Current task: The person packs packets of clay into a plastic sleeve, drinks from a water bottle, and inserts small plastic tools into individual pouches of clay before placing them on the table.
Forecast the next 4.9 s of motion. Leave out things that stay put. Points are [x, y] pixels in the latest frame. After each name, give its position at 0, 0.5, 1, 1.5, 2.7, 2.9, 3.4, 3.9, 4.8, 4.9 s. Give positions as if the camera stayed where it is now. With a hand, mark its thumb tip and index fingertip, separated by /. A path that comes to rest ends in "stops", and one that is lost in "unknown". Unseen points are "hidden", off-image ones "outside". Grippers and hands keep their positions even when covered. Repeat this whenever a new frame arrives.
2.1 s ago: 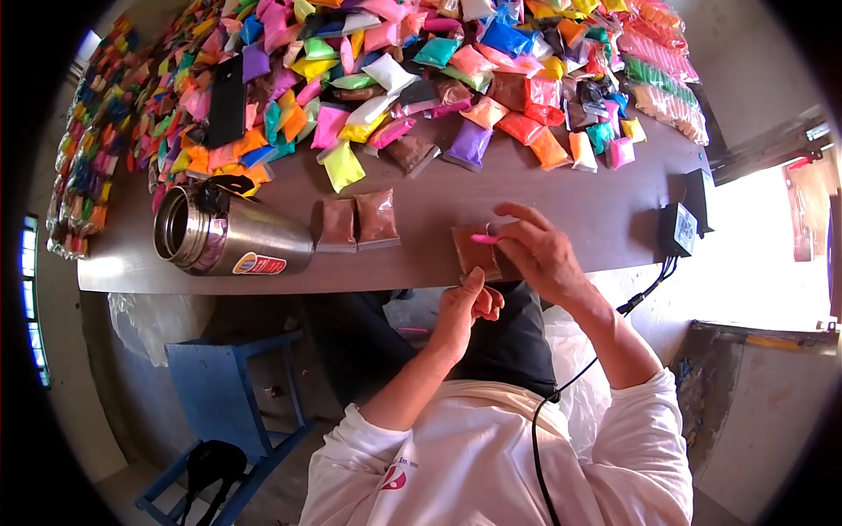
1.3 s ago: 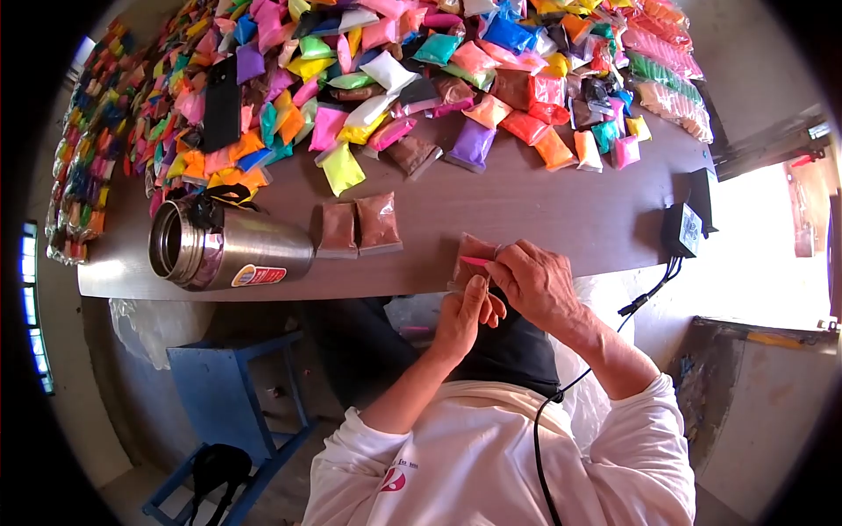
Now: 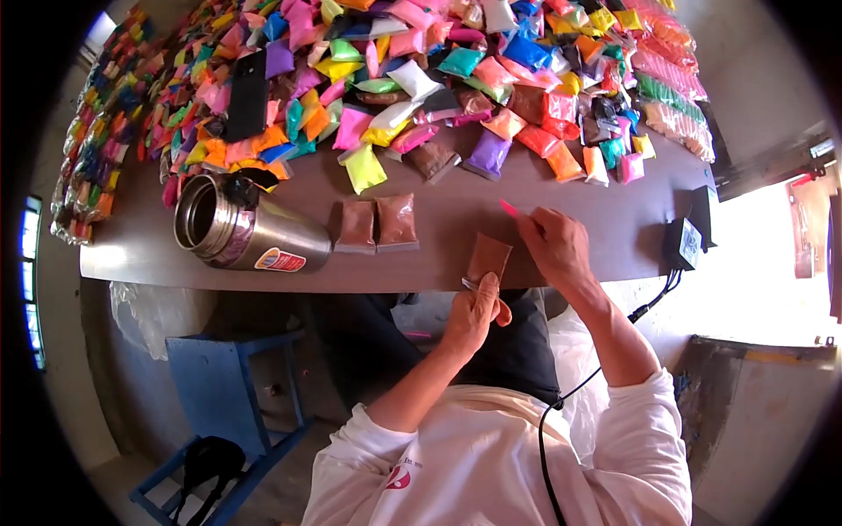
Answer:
pink plastic tool: [510, 210] [486, 244] [444, 194] [426, 153] [575, 264] [561, 270] [574, 274] [575, 276] [570, 280] [558, 274]
brown clay pouch: [487, 259] [473, 253] [436, 219] stops
dark brown clay pouch: [434, 160] [434, 160] [434, 160] [437, 163] [538, 289] [540, 292] [541, 291] [539, 294] [546, 301] [546, 294]
left hand: [493, 271]/[491, 314] [477, 278]/[475, 322] [422, 308]/[422, 331] [424, 308]/[424, 330] [535, 301]/[539, 328] [535, 309]/[539, 331] [537, 308]/[537, 336] [538, 314]/[534, 335] [544, 321]/[530, 330] [545, 322]/[529, 327]
right hand: [523, 222]/[532, 226] [491, 250]/[499, 237] [453, 209]/[456, 202] [431, 164]/[448, 152] [580, 277]/[555, 286] [557, 288]/[544, 296] [556, 290]/[548, 297] [564, 290]/[550, 294] [553, 298]/[559, 284] [544, 307]/[554, 294]

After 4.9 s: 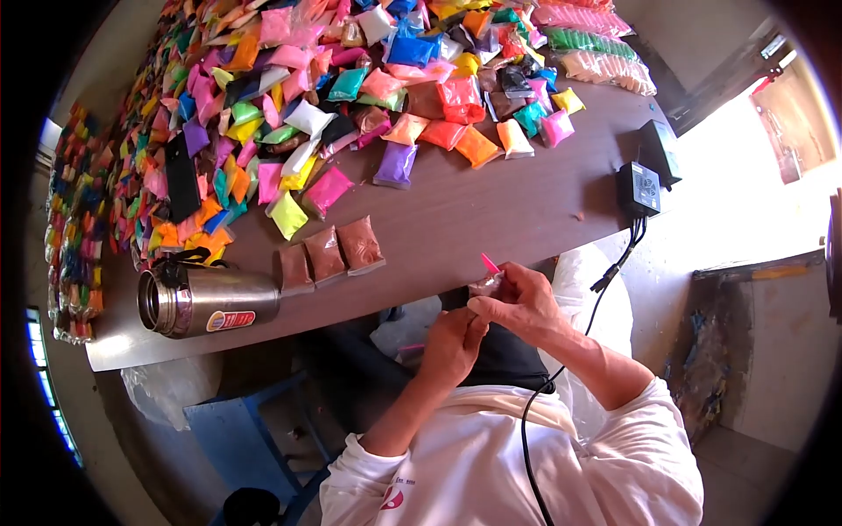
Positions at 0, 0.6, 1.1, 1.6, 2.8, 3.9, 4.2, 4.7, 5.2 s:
pink plastic tool: [491, 264] [494, 277] [516, 259] [503, 245] [444, 259] [454, 235] [433, 268] [446, 274] [435, 261]
dark brown clay pouch: [485, 287] [479, 289] [483, 289] [451, 282] [447, 273] [447, 265] [437, 267] [447, 267] [439, 270]
left hand: [490, 315]/[480, 323] [485, 314]/[476, 314] [484, 325]/[480, 338] [447, 296]/[467, 326] [447, 283]/[461, 321] stops
right hand: [481, 301]/[495, 285] [468, 306]/[500, 290] [501, 277]/[494, 276] [504, 260]/[506, 259] [475, 256]/[481, 261] [477, 240]/[486, 244] [456, 275]/[457, 273] [468, 276]/[470, 277] [460, 261]/[464, 260]

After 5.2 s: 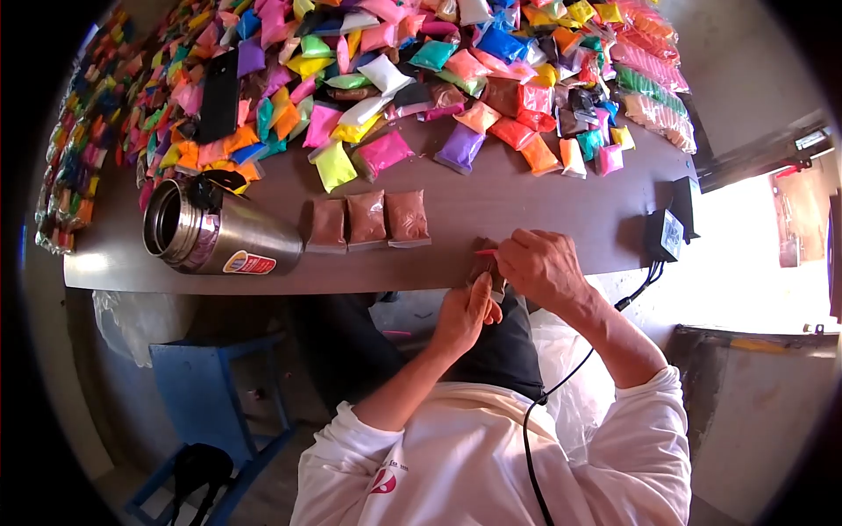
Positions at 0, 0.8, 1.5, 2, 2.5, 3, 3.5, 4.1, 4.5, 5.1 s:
pink plastic tool: [485, 252] [526, 228] [508, 213] [487, 231] [493, 245] [510, 254] [531, 225] [493, 246] [522, 234] [500, 219]
dark brown clay pouch: [485, 263] [491, 267] [488, 267] [493, 271] [499, 279] [488, 263] [490, 261] [486, 259] [490, 268] [496, 234]
right hand: [509, 259]/[514, 259] [539, 238]/[543, 244] [520, 226]/[524, 222] [499, 243]/[501, 244] [510, 245]/[507, 261] [533, 262]/[531, 262] [543, 241]/[549, 251] [511, 250]/[521, 256] [536, 246]/[542, 249] [519, 224]/[526, 230]

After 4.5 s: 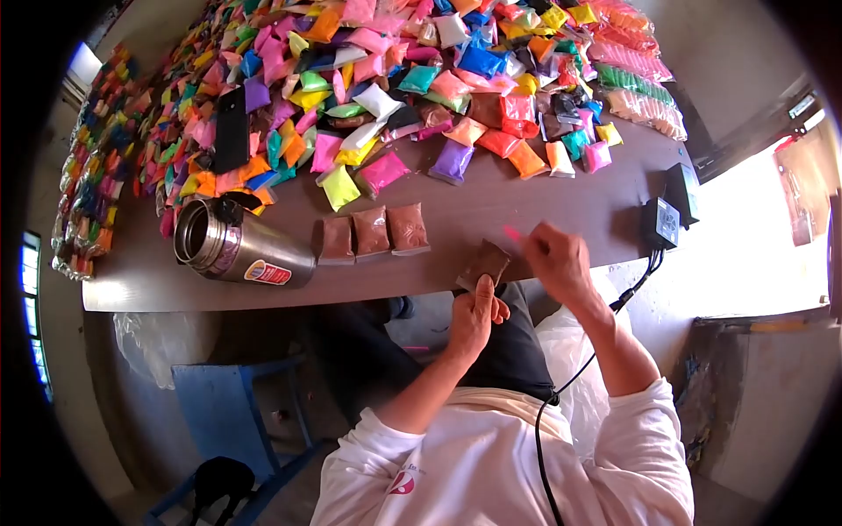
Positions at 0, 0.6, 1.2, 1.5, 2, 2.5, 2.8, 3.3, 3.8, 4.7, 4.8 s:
pink plastic tool: [513, 234] [491, 222] hidden hidden hidden [492, 110] [536, 191] [536, 264] [552, 258] [538, 269] [532, 267]
dark brown clay pouch: [484, 267] [486, 235] [435, 154] [421, 147] [400, 137] hidden hidden hidden hidden hidden hidden
brown clay pouch: [434, 114] [434, 114] [434, 114] [434, 114] [434, 114] [464, 130] [508, 217] [513, 288] [513, 292] stops
purple clay pouch: [451, 162] [451, 162] [430, 142] [424, 129] [423, 148] stops
left hand: [488, 277]/[490, 318] [487, 274]/[486, 318] [416, 318]/[422, 336] [413, 313]/[420, 328] [420, 312]/[427, 330] [423, 313]/[427, 332] [438, 312]/[437, 330] [501, 290]/[519, 316] [513, 296]/[522, 321] [512, 302]/[515, 331] [509, 303]/[519, 326]
right hand: [527, 243]/[533, 247] [509, 225]/[517, 230] [441, 158]/[452, 161] [433, 144]/[441, 147] [454, 105]/[470, 99] [476, 123]/[470, 120] [519, 211]/[512, 192] [528, 298]/[513, 300] [539, 273]/[522, 279] [550, 283]/[519, 287] [546, 285]/[517, 291]

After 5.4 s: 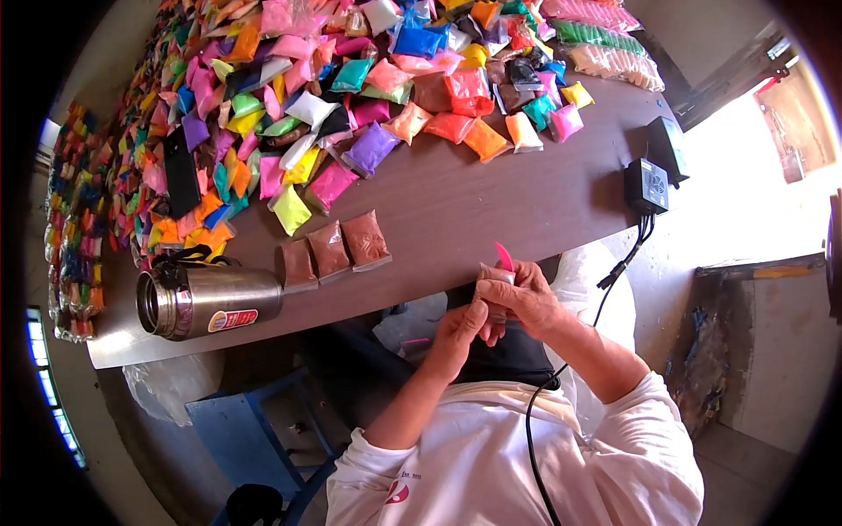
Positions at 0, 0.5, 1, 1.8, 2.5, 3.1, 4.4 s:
pink plastic tool: [504, 256] [493, 251] [498, 246] [499, 251] [508, 253] [493, 239] [449, 244]
brown clay pouch: [495, 289] [487, 282] [493, 286] [489, 291] [485, 287] [455, 267] [452, 262]
left hand: [476, 305]/[496, 330] [474, 302]/[489, 335] [482, 306]/[487, 341] [453, 296]/[497, 304] [471, 304]/[486, 336] [453, 280]/[468, 318] [453, 272]/[471, 303]
right hand: [489, 282]/[488, 297] [482, 286]/[486, 297] [490, 276]/[492, 285] [485, 299]/[481, 296] [485, 274]/[483, 289] [506, 247]/[504, 252] [470, 239]/[480, 240]

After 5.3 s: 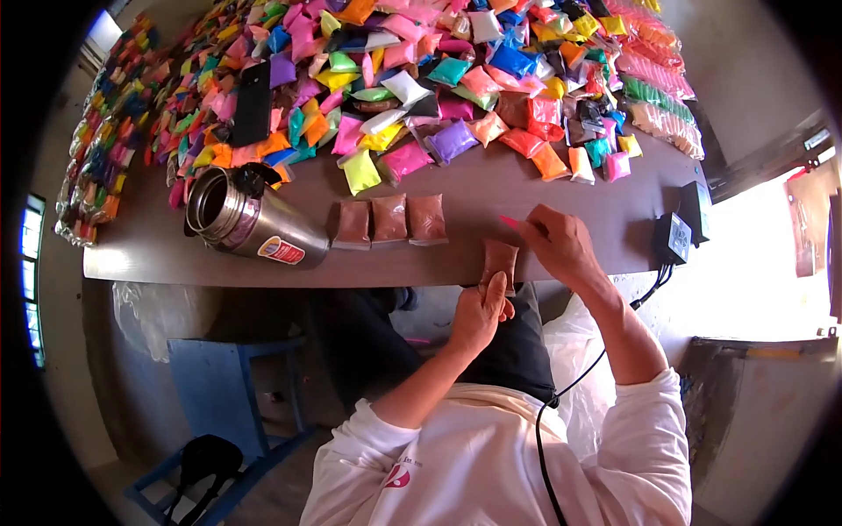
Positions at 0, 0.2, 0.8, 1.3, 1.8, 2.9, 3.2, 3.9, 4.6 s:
pink plastic tool: [510, 222] [496, 251] [495, 232] [497, 267] [492, 255] [491, 257] [496, 254] [486, 263] [498, 260]
right hand: [526, 226]/[533, 229] [496, 258]/[511, 246] [507, 244]/[502, 240] [515, 267]/[526, 267] [509, 252]/[519, 252] [506, 261]/[512, 257] [517, 256]/[521, 256] [507, 263]/[516, 265] [517, 262]/[525, 263]

